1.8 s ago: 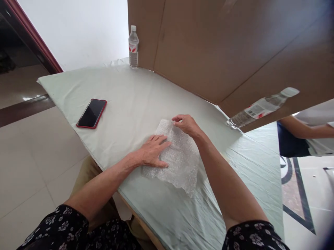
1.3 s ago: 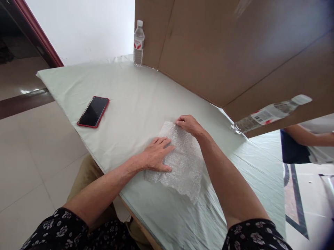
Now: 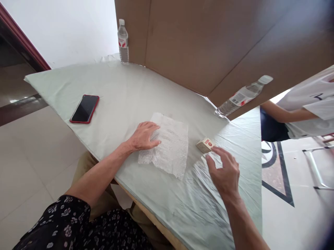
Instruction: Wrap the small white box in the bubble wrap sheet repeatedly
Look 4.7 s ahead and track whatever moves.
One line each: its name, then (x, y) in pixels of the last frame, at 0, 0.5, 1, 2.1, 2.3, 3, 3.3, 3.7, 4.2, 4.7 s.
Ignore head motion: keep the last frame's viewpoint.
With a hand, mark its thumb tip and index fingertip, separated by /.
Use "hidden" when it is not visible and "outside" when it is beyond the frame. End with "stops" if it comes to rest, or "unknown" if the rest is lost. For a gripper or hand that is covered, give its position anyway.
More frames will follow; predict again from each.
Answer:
small white box with red logo: (205, 145) (207, 145) (171, 142) (166, 143) (166, 143) (167, 144) (167, 146) (166, 146) hidden hidden
bubble wrap sheet: (166, 144) (166, 144) (166, 144) (166, 144) (166, 144) (168, 135) (167, 136) (167, 135) (166, 134) (164, 134)
left hand: (158, 142)/(160, 129) (152, 138)/(158, 133) (152, 138)/(157, 133) (146, 165)/(157, 158) (153, 156)/(156, 156) (166, 139)/(162, 141) (164, 139)/(161, 142) (163, 139)/(162, 141) (148, 139)/(151, 133) (152, 140)/(145, 140)
right hand: (205, 155)/(206, 149) (200, 146)/(207, 140) (164, 145)/(169, 135) (163, 148)/(166, 137) (167, 147)/(168, 136) (175, 143)/(176, 146) (173, 144)/(175, 146) (178, 143)/(176, 141) (165, 149)/(160, 144) (163, 148)/(160, 145)

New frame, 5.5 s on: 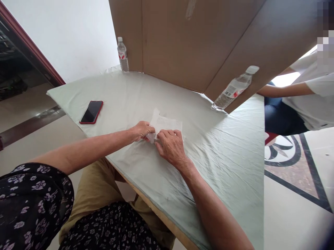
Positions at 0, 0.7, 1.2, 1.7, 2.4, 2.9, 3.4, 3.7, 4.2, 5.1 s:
bubble wrap sheet: (165, 127) (170, 132) (171, 132) (167, 129) stops
left hand: (156, 133)/(154, 131) (161, 135)/(162, 136) (163, 137)/(162, 138) (163, 138)/(163, 140) (162, 140)/(165, 138) (162, 140)/(166, 127) (162, 140)/(167, 127) (162, 140)/(166, 123) (162, 140)/(168, 135) (162, 139)/(163, 130)
right hand: (158, 141)/(158, 139) (180, 137)/(179, 137) (172, 138)/(182, 129) (165, 132)/(172, 125) (171, 137)/(169, 125) (173, 129)/(172, 120) (172, 130)/(170, 122) (175, 131)/(174, 123) (174, 128)/(174, 122) (165, 121)/(166, 123)

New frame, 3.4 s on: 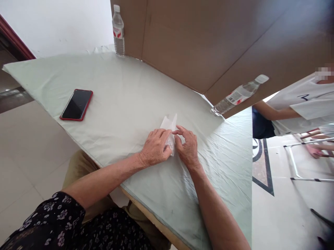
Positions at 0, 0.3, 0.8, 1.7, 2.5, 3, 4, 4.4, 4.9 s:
bubble wrap sheet: (169, 131) (170, 133) (169, 133) (171, 133) (168, 144) (166, 144) (166, 140) (165, 141) (164, 143)
left hand: (166, 146)/(172, 132) (166, 146)/(171, 127) (166, 146)/(171, 140) (165, 144)/(167, 134) (162, 149)/(166, 141) (168, 147)/(170, 138) (166, 143)/(164, 127) (165, 141)/(164, 127) (165, 138)/(167, 134)
right hand: (177, 135)/(175, 126) (181, 137)/(180, 128) (179, 132)/(178, 125) (172, 126)/(173, 128) (171, 145)/(168, 141) (170, 136)/(169, 135) (168, 145)/(172, 129) (170, 140)/(170, 129) (170, 134)/(169, 130)

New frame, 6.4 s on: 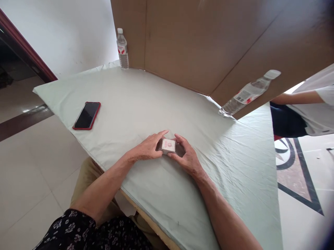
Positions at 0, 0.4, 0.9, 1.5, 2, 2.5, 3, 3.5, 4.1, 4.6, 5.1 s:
small white box with red logo: (169, 146) (168, 147) (167, 147) (167, 147) (166, 147) (167, 147) (167, 147) (166, 146) (169, 148) (167, 153) (167, 151)
left hand: (161, 153)/(168, 131) (161, 154)/(168, 131) (161, 153)/(169, 131) (159, 149)/(167, 130) (157, 141)/(164, 131) (161, 149)/(168, 135) (160, 152)/(169, 134) (162, 152)/(171, 136) (168, 153)/(172, 129) (168, 141)/(169, 134) (169, 143)/(168, 136)
right hand: (167, 154)/(173, 135) (166, 154)/(172, 136) (177, 147)/(178, 139) (179, 145)/(178, 142) (183, 140)/(181, 146) (181, 142)/(179, 142) (175, 148)/(172, 144) (171, 142)/(169, 144) (181, 123)/(179, 125) (187, 111)/(184, 113) (179, 136)/(179, 141)

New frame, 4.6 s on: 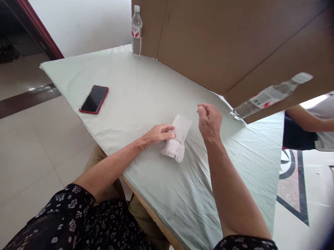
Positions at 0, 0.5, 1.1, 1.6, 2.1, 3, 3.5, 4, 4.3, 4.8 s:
small white box with red logo: (173, 148) (173, 146) (175, 142) (175, 142) (175, 142) (222, 153) (221, 155) (221, 155) (220, 152) (177, 142)
bubble wrap sheet: (176, 140) (177, 138) (183, 133) (179, 133) (177, 139) stops
left hand: (176, 136)/(177, 129) (176, 138)/(175, 131) (156, 127)/(154, 129) (168, 130)/(171, 122) (170, 136)/(171, 131) (168, 153)/(175, 129) (169, 149)/(172, 126) (164, 154)/(172, 131) stops
right hand: (200, 108)/(196, 110) (188, 133)/(187, 138) (200, 137)/(198, 141) (195, 129)/(192, 136) (174, 171)/(177, 176) (213, 148)/(222, 140) (174, 162)/(181, 139) (183, 155)/(189, 140) (212, 152)/(224, 140) (173, 147)/(175, 133)

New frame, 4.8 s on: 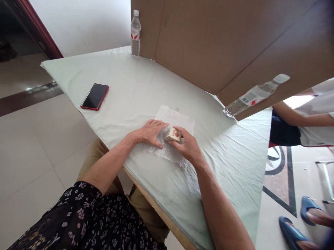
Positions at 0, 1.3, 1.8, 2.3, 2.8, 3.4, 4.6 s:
bubble wrap sheet: (171, 135) (171, 135) (171, 135) (171, 135) (174, 127) (174, 128) (172, 130)
left hand: (162, 148)/(170, 125) (153, 156)/(165, 147) (162, 146)/(164, 148) (166, 150)/(167, 150) (173, 135)/(172, 137) (177, 133)/(176, 137) (164, 135)/(167, 125)
right hand: (171, 141)/(172, 128) (174, 143)/(177, 129) (175, 142)/(177, 131) (182, 137)/(179, 128) (182, 140)/(185, 137) (183, 138)/(184, 142) (174, 143)/(169, 137)

